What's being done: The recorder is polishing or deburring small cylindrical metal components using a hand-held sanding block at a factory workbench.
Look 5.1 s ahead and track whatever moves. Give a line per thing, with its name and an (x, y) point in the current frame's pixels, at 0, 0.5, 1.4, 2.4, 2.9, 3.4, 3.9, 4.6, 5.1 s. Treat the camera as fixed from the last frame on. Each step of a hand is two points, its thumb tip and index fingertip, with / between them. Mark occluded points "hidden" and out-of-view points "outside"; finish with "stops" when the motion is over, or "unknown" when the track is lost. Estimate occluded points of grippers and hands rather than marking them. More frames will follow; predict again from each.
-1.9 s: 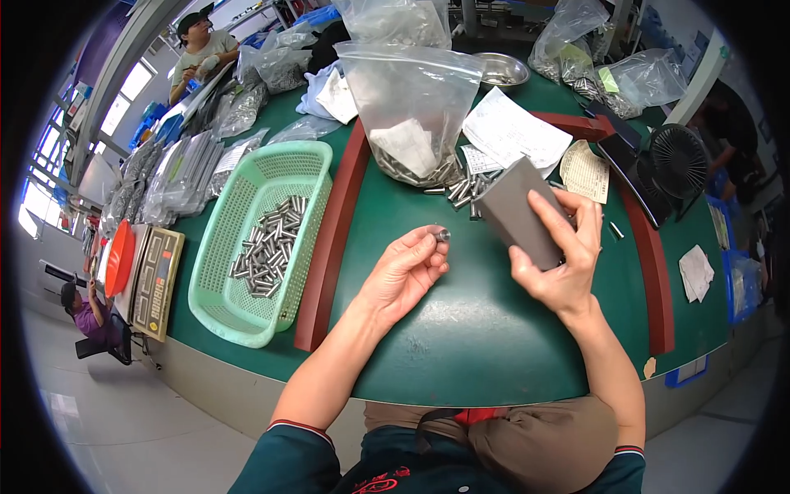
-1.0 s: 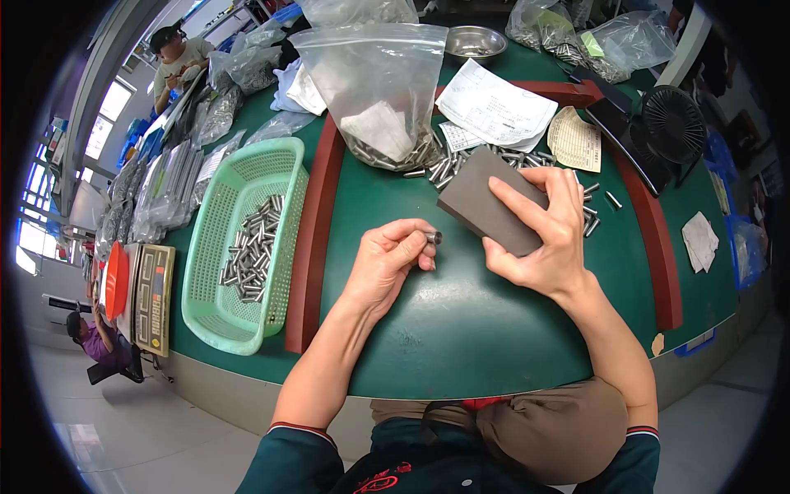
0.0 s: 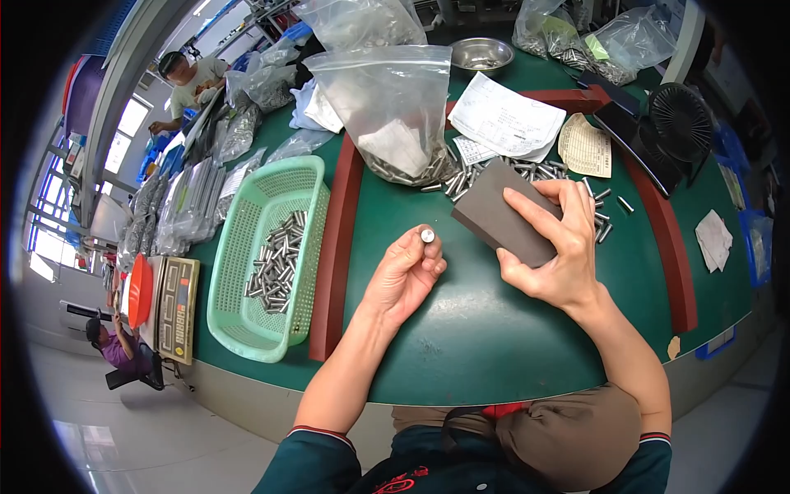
dark gray sanding block: (510, 215) (464, 272) (475, 236) (462, 265) (496, 225) (456, 264) (492, 235) (461, 280) (493, 222)
small cylindrical metal pin: (427, 237) hidden hidden hidden (429, 241) hidden hidden hidden (439, 249)
left hand: (412, 235)/(426, 238) (433, 238)/(447, 230) (421, 250)/(440, 244) (426, 241)/(440, 230) (414, 234)/(434, 234) (427, 254)/(443, 253) (436, 235)/(446, 240) (443, 238)/(451, 235) (432, 249)/(440, 240)
right hand: (506, 254)/(508, 196) (482, 297)/(466, 244) (487, 272)/(481, 215) (475, 290)/(464, 234) (493, 270)/(494, 209) (476, 290)/(464, 242) (493, 283)/(486, 225) (483, 299)/(464, 249) (498, 264)/(496, 210)

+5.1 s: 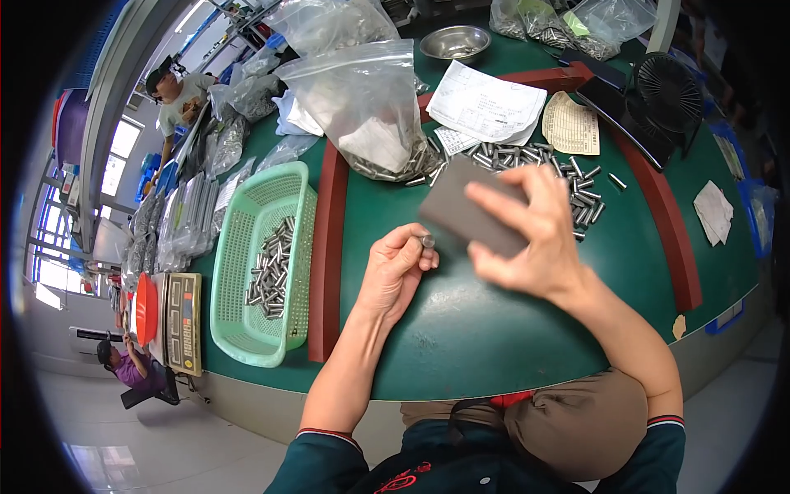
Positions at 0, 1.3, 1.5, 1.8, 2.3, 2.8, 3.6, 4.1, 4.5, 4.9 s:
dark gray sanding block: (476, 210) (485, 209) (472, 214) (481, 197) (501, 191) (457, 243) (464, 234) (474, 225) (486, 204) (444, 268)
small cylindrical metal pin: (427, 242) (424, 241) (437, 249) (443, 259) (427, 241) hidden hidden hidden (412, 234) (423, 241)
left hand: (420, 242)/(428, 233) (419, 239)/(428, 225) (424, 244)/(434, 234) (429, 256)/(440, 241) (420, 241)/(424, 238) (424, 240)/(430, 223) (416, 245)/(417, 224) (412, 240)/(408, 226) (409, 236)/(410, 221) (421, 249)/(442, 229)
right hand: (486, 251)/(478, 198) (483, 262)/(469, 205) (483, 256)/(467, 200) (481, 254)/(468, 196) (495, 228)/(498, 173) (471, 275)/(452, 219) (471, 264)/(465, 206) (483, 257)/(477, 200) (488, 252)/(480, 190) (461, 298)/(439, 250)

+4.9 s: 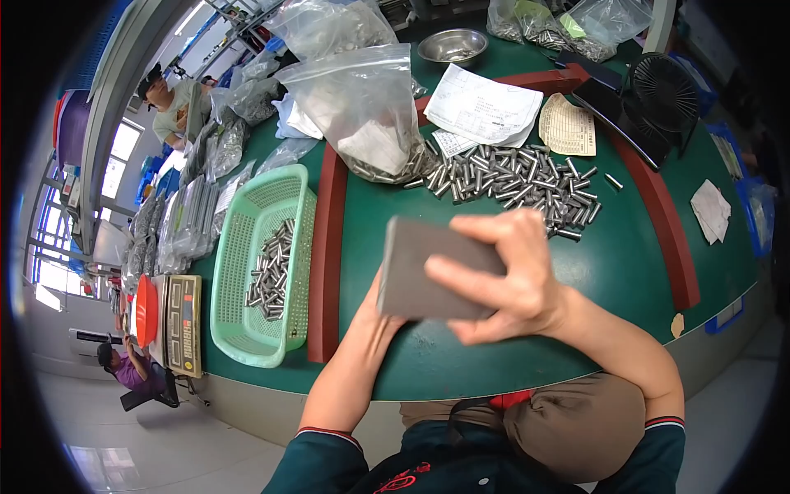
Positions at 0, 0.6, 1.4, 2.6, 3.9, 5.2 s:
dark gray sanding block: (442, 270) (492, 190) (513, 176) (504, 186) (486, 209) (469, 241)
small cylindrical metal pin: (421, 243) (438, 255) (426, 240) (425, 236) stops
left hand: (419, 251)/(440, 231) (424, 251)/(432, 251) (413, 240)/(422, 235) (410, 234)/(430, 221) (400, 225)/(415, 222) (407, 235)/(416, 232)
right hand: (459, 300)/(436, 252) (489, 234)/(488, 170) (505, 216)/(509, 155) (500, 224)/(499, 167) (491, 251)/(479, 192) (482, 289)/(450, 243)

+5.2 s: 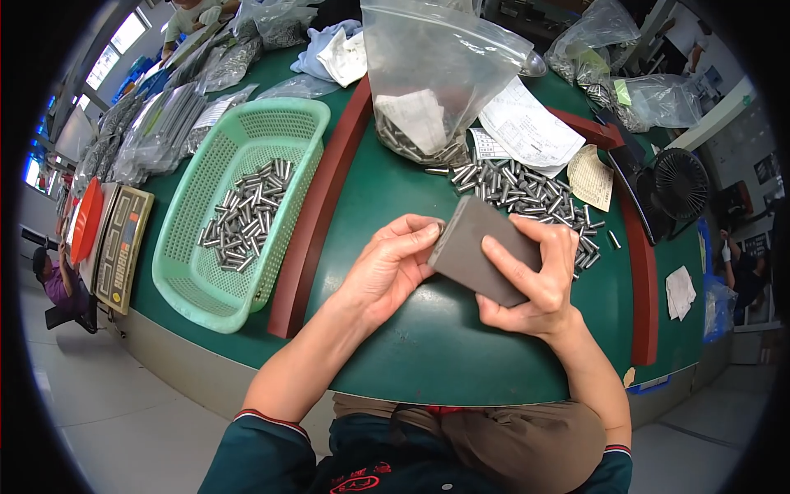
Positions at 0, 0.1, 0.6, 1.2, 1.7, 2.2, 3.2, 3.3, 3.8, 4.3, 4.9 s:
dark gray sanding block: (486, 252) (477, 262) (497, 238) (479, 261) (500, 240) (536, 216) (539, 213) (539, 213) (539, 213) (541, 212) (556, 207)
small cylindrical metal pin: (441, 227) hidden hidden hidden hidden (444, 235) (450, 231) (447, 226) (435, 222) (438, 227) (453, 250)
left hand: (425, 224)/(432, 224) (425, 223)/(430, 223) (428, 224)/(436, 224) (424, 222)/(437, 222) (430, 226)/(442, 226) (416, 219)/(438, 220) (421, 225)/(436, 224) (418, 225)/(431, 220) (416, 221)/(437, 219) (427, 222)/(446, 227) (442, 235)/(447, 213)
right hand: (479, 301)/(474, 250) (480, 300)/(475, 247) (494, 280)/(497, 226) (485, 297)/(482, 243) (497, 281)/(502, 224) (520, 253)/(539, 196) (525, 248)/(543, 194) (524, 248)/(543, 193) (526, 248)/(544, 194) (531, 246)/(548, 192) (540, 238)/(560, 187)

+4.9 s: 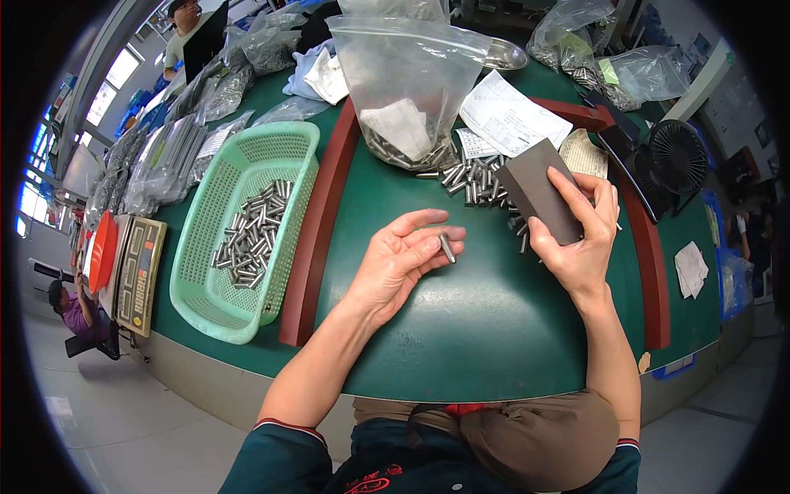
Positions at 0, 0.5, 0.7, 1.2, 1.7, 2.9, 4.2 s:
dark gray sanding block: (544, 194) (547, 191) (554, 187) (589, 173) (593, 171) (577, 178) (576, 180)
small cylindrical metal pin: (447, 248) (437, 238) (406, 218) hidden hidden hidden hidden
small cylindrical metal pin: hidden hidden hidden hidden (463, 195) (439, 223) (425, 216)
left hand: (432, 235)/(439, 214) (425, 228)/(430, 212) (379, 212)/(391, 197) (399, 200)/(408, 199) (468, 203)/(460, 193) (430, 225)/(433, 209) (408, 209)/(413, 217)
right hand: (533, 227)/(546, 174) (537, 222)/(552, 170) (543, 217)/(560, 166) (572, 192)/(596, 154) (574, 187)/(601, 154) (569, 198)/(585, 158) (562, 201)/(582, 160)

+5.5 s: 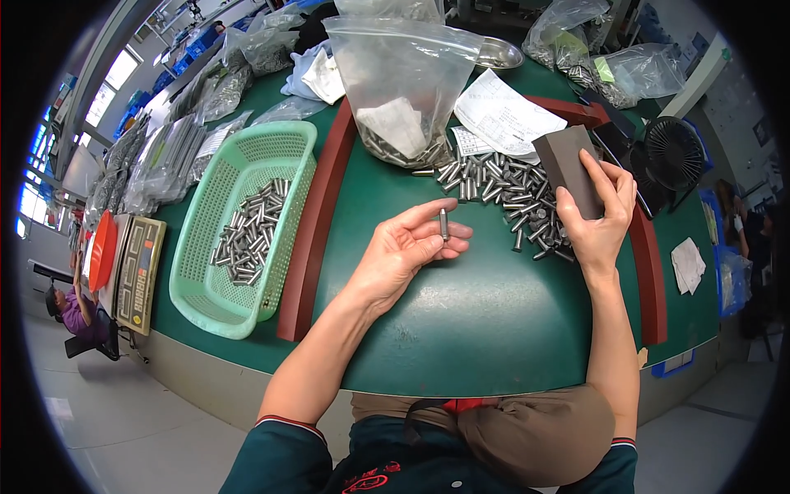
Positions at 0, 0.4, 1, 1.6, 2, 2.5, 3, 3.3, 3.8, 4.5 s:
dark gray sanding block: (571, 174) (572, 175) (571, 175) (518, 204) (505, 218) (511, 212) (498, 219) (505, 215) (500, 217) (490, 212)
left hand: (443, 238)/(450, 202) (442, 235)/(451, 204) (448, 242)/(455, 208) (435, 230)/(454, 199) (436, 232)/(454, 202) (437, 229)/(443, 191) (433, 232)/(438, 190) (433, 234)/(437, 190) (429, 239)/(433, 194) (445, 245)/(460, 209)
right hand: (557, 196)/(578, 155) (558, 196)/(578, 156) (560, 194)/(578, 155) (514, 247)/(519, 186) (501, 260)/(499, 201) (502, 255)/(506, 197) (495, 265)/(498, 202) (492, 264)/(499, 202) (490, 265)/(499, 202) (480, 259)/(494, 193)

